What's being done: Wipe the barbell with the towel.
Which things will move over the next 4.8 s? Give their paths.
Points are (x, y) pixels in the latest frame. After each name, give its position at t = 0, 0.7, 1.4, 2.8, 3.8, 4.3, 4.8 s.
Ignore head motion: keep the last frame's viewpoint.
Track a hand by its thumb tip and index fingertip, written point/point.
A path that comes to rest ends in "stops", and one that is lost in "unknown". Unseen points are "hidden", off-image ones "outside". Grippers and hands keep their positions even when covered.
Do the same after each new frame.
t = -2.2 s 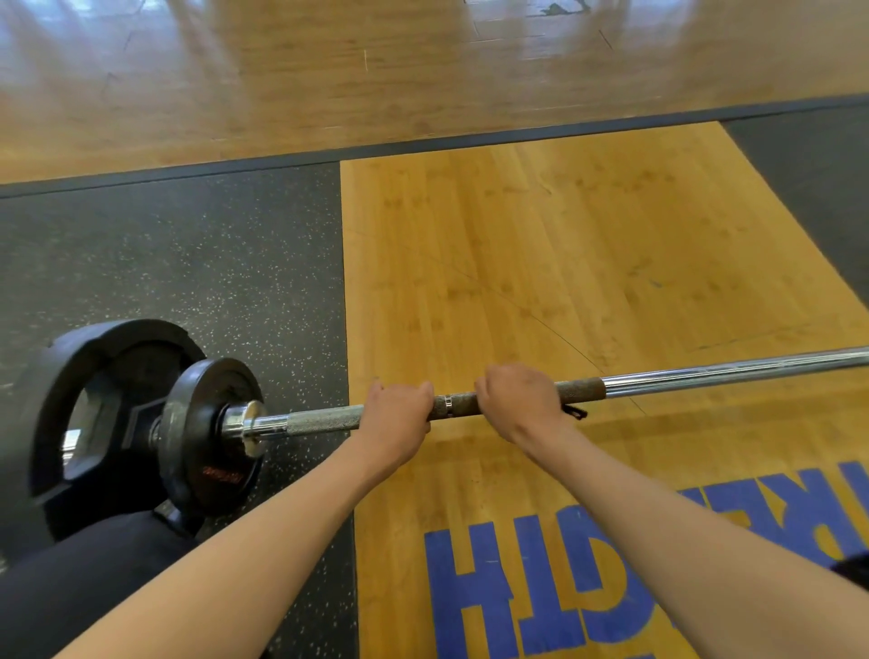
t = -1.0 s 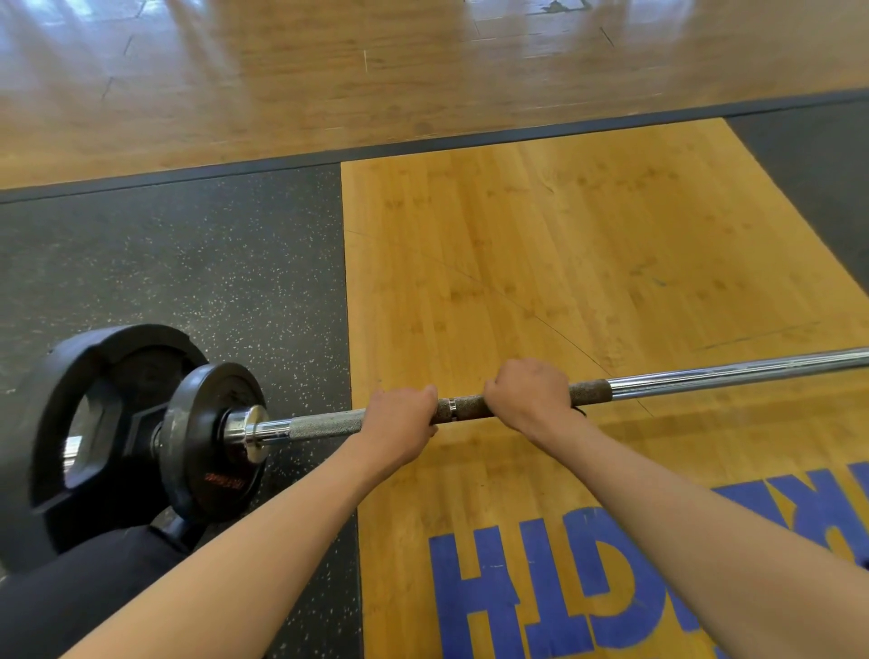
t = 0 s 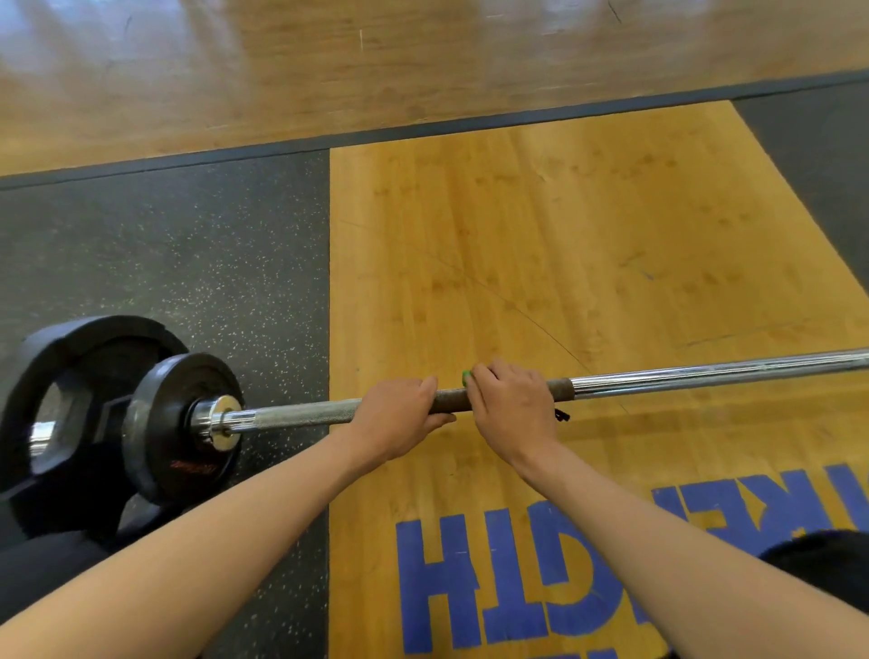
green and black scrub brush: (500, 389) (495, 380) (513, 385) (557, 373) (525, 382) (535, 380) (548, 377)
left hand: (455, 410)/(425, 398) (478, 405)/(456, 390) (474, 407)/(447, 391) (474, 407)/(447, 396) (496, 407)/(479, 395) (501, 403)/(489, 393) (518, 400)/(503, 393)
right hand: (474, 377)/(483, 392) (479, 383)/(480, 375) (507, 397)/(497, 380) (549, 369)/(548, 378) (514, 390)/(514, 377) (514, 374)/(518, 388) (525, 358)/(526, 374)

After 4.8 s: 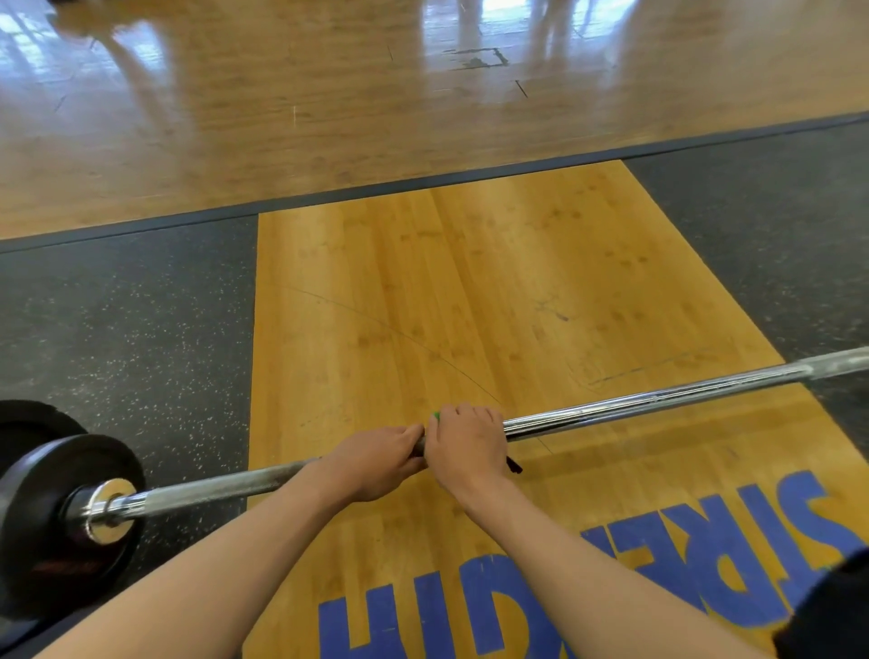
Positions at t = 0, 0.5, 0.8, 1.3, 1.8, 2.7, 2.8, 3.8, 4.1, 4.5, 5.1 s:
green and black scrub brush: (460, 428) (491, 426) (451, 433) (453, 431) (474, 429) (488, 420) (518, 418) (507, 416) (559, 412) (537, 416) (551, 414)
left hand: (430, 456)/(418, 449) (429, 462)/(405, 455) (431, 457)/(419, 440) (437, 455)/(422, 439) (416, 457)/(429, 441) (468, 466)/(453, 425) (470, 471)/(457, 423) (489, 439)/(457, 427) (491, 444)/(458, 427) (483, 444)/(459, 426) (490, 442)/(458, 426)
right hand: (434, 412)/(441, 427) (460, 408)/(470, 437) (445, 444)/(440, 416) (444, 443)/(442, 420) (464, 440)/(464, 420) (485, 429)/(479, 419) (513, 433)/(507, 410) (498, 426)/(494, 412) (535, 397)/(547, 422) (530, 431)/(523, 402) (542, 427)/(534, 397)

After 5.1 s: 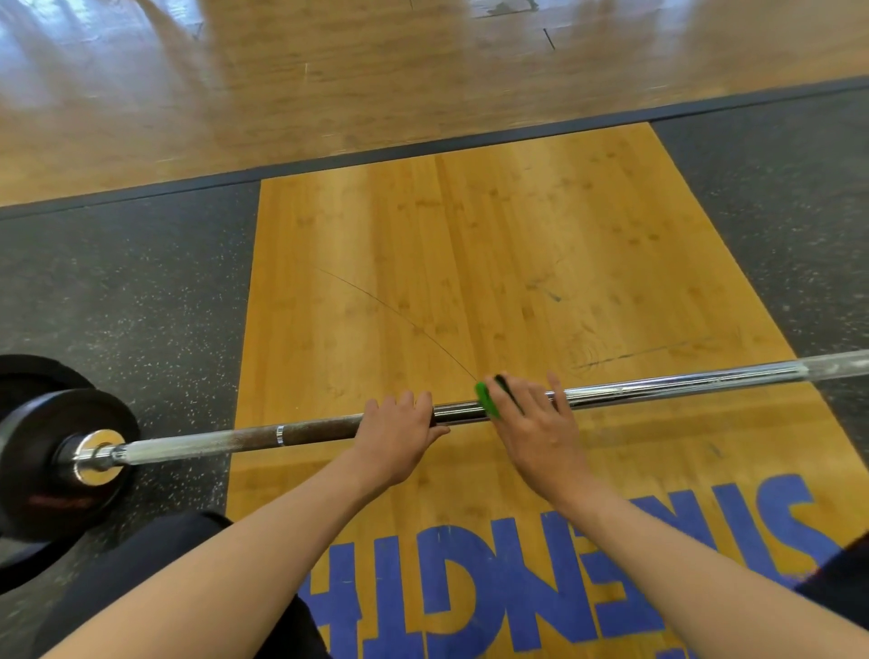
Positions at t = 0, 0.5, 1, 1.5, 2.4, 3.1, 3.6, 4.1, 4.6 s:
green and black scrub brush: (509, 398) (476, 403) (499, 392) (514, 392) (596, 384) (578, 386) (603, 384) (618, 380) (628, 377)
left hand: (445, 421)/(419, 403) (447, 419)/(423, 405) (481, 414)/(457, 408) (484, 417)/(456, 409) (529, 409)/(505, 399) (533, 410)/(511, 403) (535, 409)/(532, 384) (532, 411)/(518, 398) (552, 410)/(535, 388)
right hand: (498, 410)/(496, 380) (468, 415)/(465, 386) (487, 394)/(490, 377) (501, 387)/(505, 384) (583, 389)/(586, 371) (562, 370)/(564, 391) (582, 365)/(580, 390) (602, 371)/(606, 389) (614, 379)/(612, 374)

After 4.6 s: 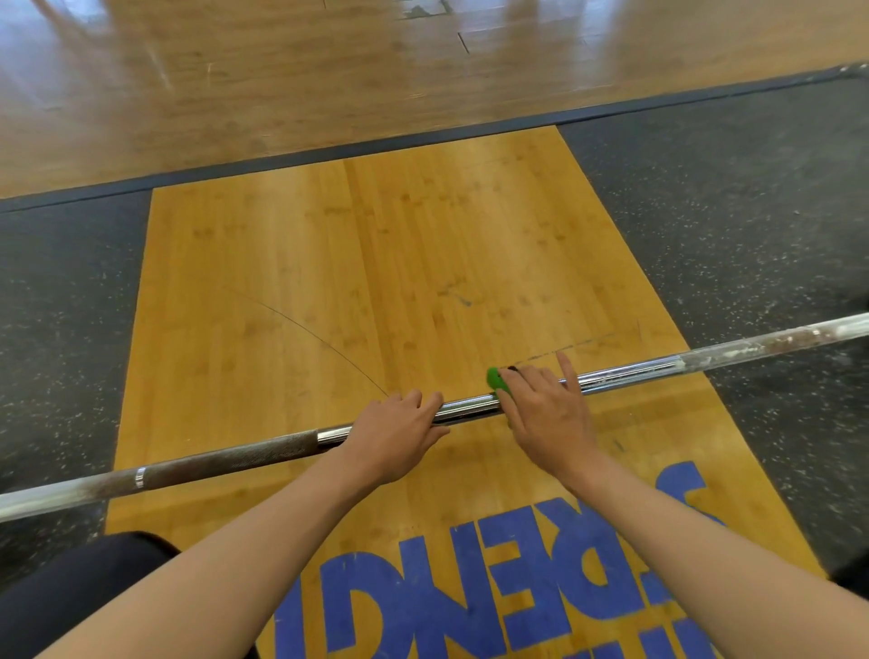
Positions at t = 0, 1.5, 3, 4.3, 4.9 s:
green and black scrub brush: (520, 383) (484, 387) (582, 376) (574, 369) (597, 363)
left hand: (446, 424)/(433, 400) (448, 425)/(428, 409) (527, 407)/(502, 398) (558, 398)/(525, 391) (558, 399)/(523, 391)
right hand: (505, 386)/(507, 380) (467, 391)/(475, 394) (570, 367)/(574, 374) (562, 365)/(562, 374) (586, 363)/(583, 365)

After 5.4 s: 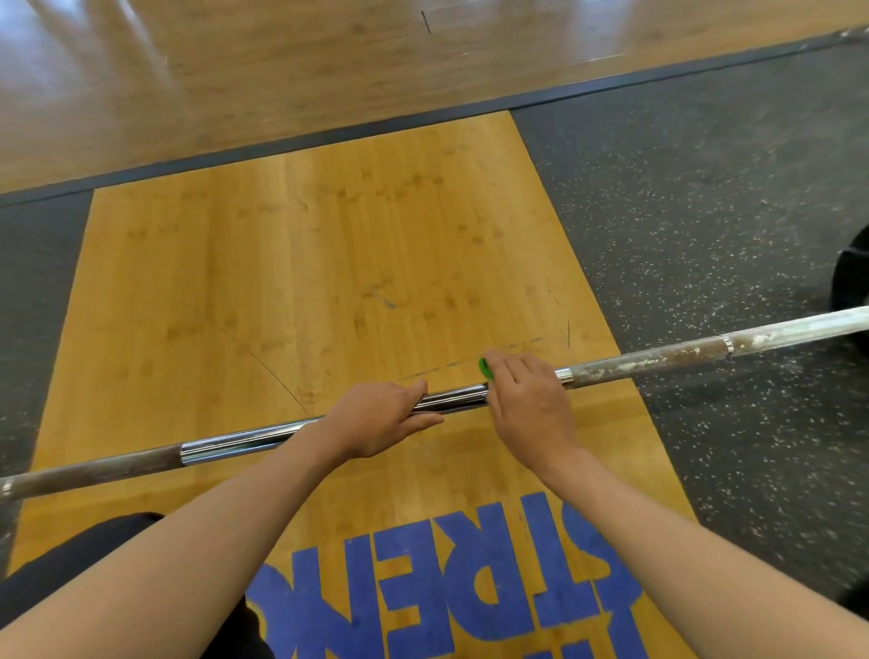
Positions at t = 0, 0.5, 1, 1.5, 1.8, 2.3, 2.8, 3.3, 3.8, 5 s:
green and black scrub brush: (511, 372) (496, 377) (507, 381) (509, 381) (573, 369) (566, 371) (594, 364) (603, 365) (613, 360) (636, 355)
left hand: (439, 414)/(411, 403) (479, 409)/(460, 386) (487, 417)/(447, 358) (516, 428)/(467, 360) (495, 426)/(465, 351) (518, 427)/(483, 354) (573, 432)/(523, 364) (578, 418)/(528, 358) (580, 419)/(532, 377) (582, 412)/(528, 359)
right hand: (501, 379)/(496, 362) (482, 381)/(480, 372) (497, 392)/(490, 368) (495, 397)/(486, 368) (560, 370)/(562, 356) (555, 380)/(548, 361) (589, 369)/(581, 358) (606, 369)/(593, 347) (612, 364)/(599, 348) (636, 353)/(626, 339)

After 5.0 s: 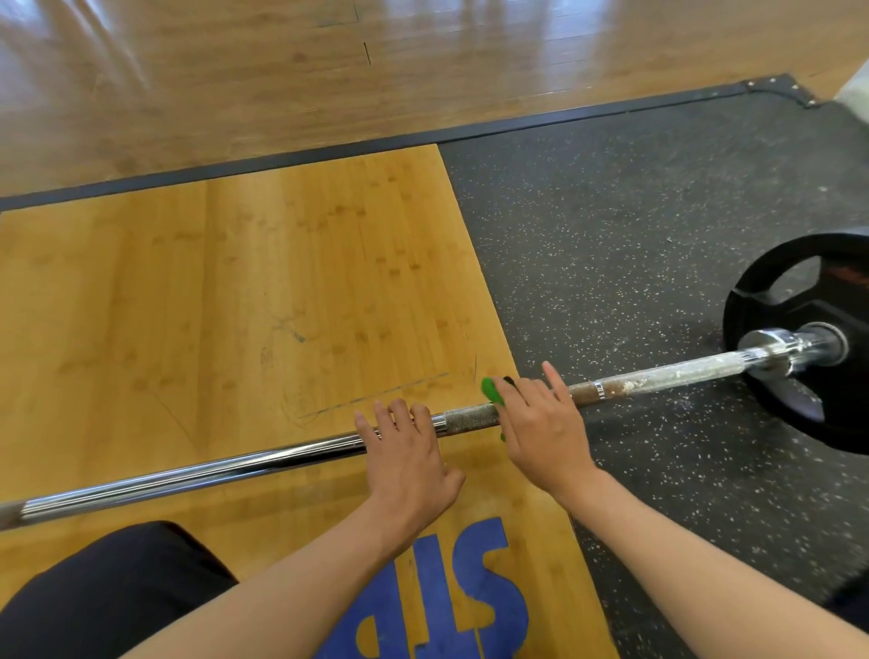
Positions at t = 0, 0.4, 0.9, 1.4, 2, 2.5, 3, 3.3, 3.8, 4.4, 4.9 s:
green and black scrub brush: (513, 398) (470, 410) (459, 408) (456, 404) (459, 407) (490, 399) (550, 397) (531, 394) (532, 388) (544, 395) (553, 388)
left hand: (458, 457)/(411, 402) (449, 463)/(410, 416) (450, 463)/(411, 426) (447, 452)/(413, 419) (450, 454)/(413, 414) (468, 441)/(442, 410) (475, 431)/(449, 421) (479, 430)/(453, 414) (522, 417)/(498, 409) (524, 417)/(500, 403) (536, 417)/(509, 396)
right hand: (512, 397)/(507, 382) (480, 421)/(462, 392) (460, 422)/(447, 393) (448, 412)/(443, 402) (445, 412)/(445, 397) (478, 391)/(477, 404) (534, 379)/(532, 399) (524, 400)/(521, 378) (522, 385)/(518, 381) (540, 400)/(535, 375) (543, 396)/(540, 369)

